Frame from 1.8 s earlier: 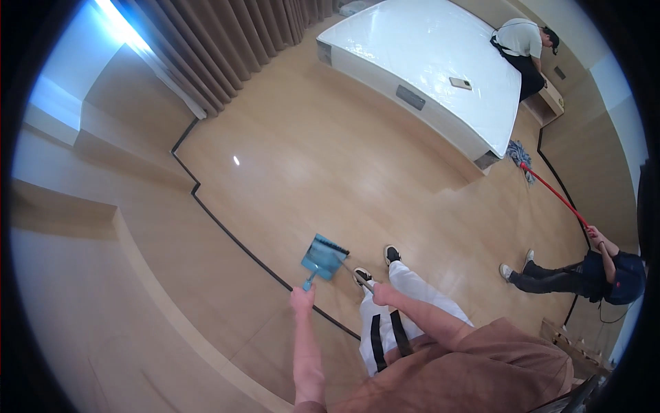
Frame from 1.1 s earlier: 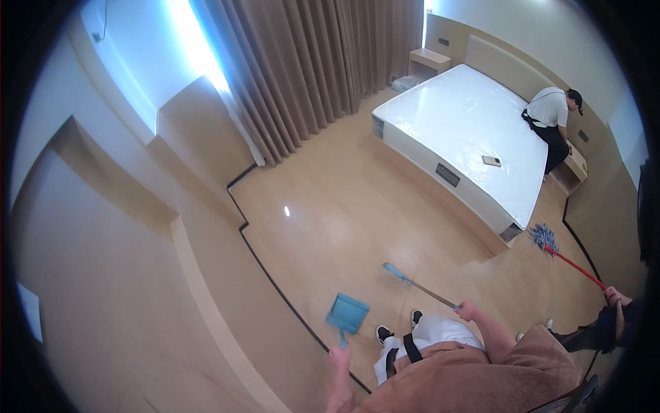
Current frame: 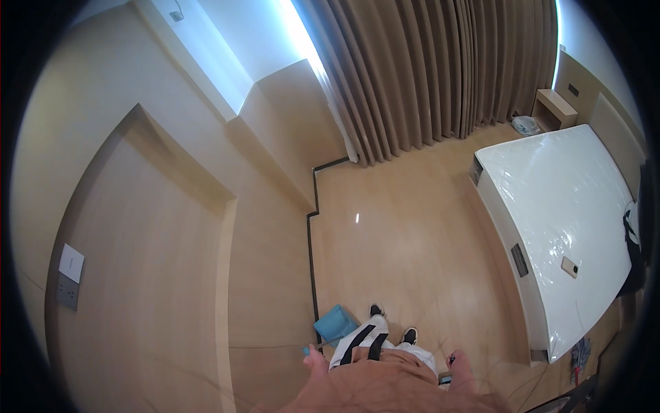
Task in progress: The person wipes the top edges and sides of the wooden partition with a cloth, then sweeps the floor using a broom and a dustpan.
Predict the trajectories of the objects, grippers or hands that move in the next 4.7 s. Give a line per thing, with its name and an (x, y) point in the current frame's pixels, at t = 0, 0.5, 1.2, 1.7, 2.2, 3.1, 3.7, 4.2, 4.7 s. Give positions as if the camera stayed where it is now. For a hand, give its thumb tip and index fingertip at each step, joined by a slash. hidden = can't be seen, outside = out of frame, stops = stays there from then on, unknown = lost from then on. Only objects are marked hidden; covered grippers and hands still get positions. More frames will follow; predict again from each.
blue long-handled dustpan: (334, 325) (339, 297) (338, 241) (336, 217) (334, 198) (320, 197) (374, 179) (373, 175) (376, 187)
broom with blue head: (445, 376) (446, 307) (435, 217) (404, 175) (386, 157) (327, 155) (322, 163) (320, 151) (320, 178)
left hand: (312, 344)/(319, 352) (324, 313)/(330, 318) (326, 269)/(331, 275) (327, 229)/(332, 231) (327, 217)/(333, 215) (352, 194)/(357, 188) (388, 167)/(392, 163) (390, 167)/(393, 164) (407, 161)/(412, 159)
right hand: (455, 351)/(455, 355) (455, 342)/(455, 346) (441, 237)/(439, 239) (423, 190)/(426, 191) (407, 158)/(409, 159) (336, 155)/(336, 156) (337, 160)/(339, 160) (335, 153)/(336, 154) (331, 163)/(334, 160)

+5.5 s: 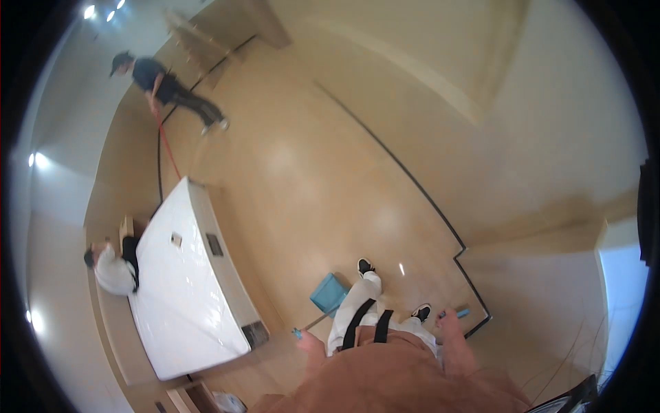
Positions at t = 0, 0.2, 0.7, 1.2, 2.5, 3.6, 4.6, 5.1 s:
blue long-handled dustpan: (329, 294) (320, 290) (293, 267) (294, 234) (252, 185) (219, 146) (211, 141) (208, 151)
broom with blue head: (454, 314) (432, 272) (445, 237) (448, 235) (344, 144) (269, 94) (238, 106) (268, 92)
left hand: (310, 331)/(308, 334) (296, 324)/(302, 331) (277, 303)/(281, 309) (271, 281)/(269, 289) (234, 219)/(238, 219) (203, 166)/(205, 165) (198, 164)/(199, 164) (200, 164)/(203, 168)
right hand: (441, 316)/(442, 316) (421, 274)/(423, 277) (462, 254)/(464, 258) (437, 238)/(438, 240) (345, 146)/(346, 145) (272, 95)/(273, 94) (242, 111)/(242, 109) (272, 96)/(272, 95)

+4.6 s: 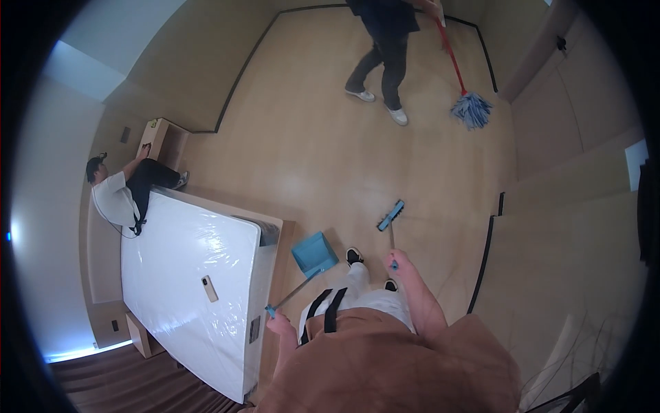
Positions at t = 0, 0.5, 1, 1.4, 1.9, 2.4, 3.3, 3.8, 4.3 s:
blue long-handled dustpan: (315, 255) (301, 270) (299, 269) (302, 268) (309, 260) (310, 266) (313, 255) (316, 244) (319, 244)
broom with blue head: (392, 231) (439, 250) (380, 220) (359, 186) (423, 206) (395, 208) (409, 188) (383, 200) (415, 200)
left hand: (278, 309)/(281, 314) (281, 300)/(281, 305) (282, 308)/(283, 313) (288, 307)/(290, 315) (298, 307)/(298, 317) (306, 307)/(305, 314) (305, 301)/(303, 309) (302, 293)/(299, 301) (300, 290)/(298, 297)
right hand: (389, 251)/(393, 255) (436, 271)/(437, 273) (380, 240)/(379, 242) (379, 211)/(381, 217) (423, 229)/(424, 231) (389, 228)/(389, 230) (401, 215)/(402, 217) (394, 228)/(395, 232) (410, 227)/(409, 231)

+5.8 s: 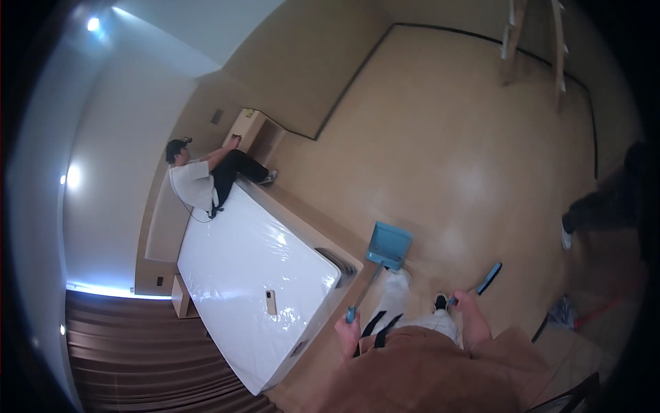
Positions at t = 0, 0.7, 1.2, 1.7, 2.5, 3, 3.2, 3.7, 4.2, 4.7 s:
blue long-handled dustpan: (389, 246) (322, 203) (329, 201) (334, 176) (321, 177) (300, 179) (297, 181) (293, 182) (272, 161) (267, 158)
broom with blue head: (480, 286) (381, 197) (414, 167) (408, 188) (385, 157) (407, 185) (392, 187) (374, 176) (359, 152) (339, 154)
left hand: (357, 312)/(353, 319) (317, 257)/(315, 265) (320, 238)/(320, 246) (316, 213)/(315, 224) (306, 204)/(305, 214) (293, 202)/(294, 210) (290, 202)/(292, 209) (281, 197)/(282, 206) (265, 180)/(265, 190) (256, 176)/(257, 183)
right hand: (450, 294)/(448, 293) (381, 216)/(383, 217) (420, 201)/(421, 204) (388, 207)/(389, 206) (404, 169)/(406, 173) (404, 207)/(405, 208) (391, 207)/(393, 209) (361, 184)/(368, 184) (341, 169)/(344, 169) (337, 175)/(337, 176)

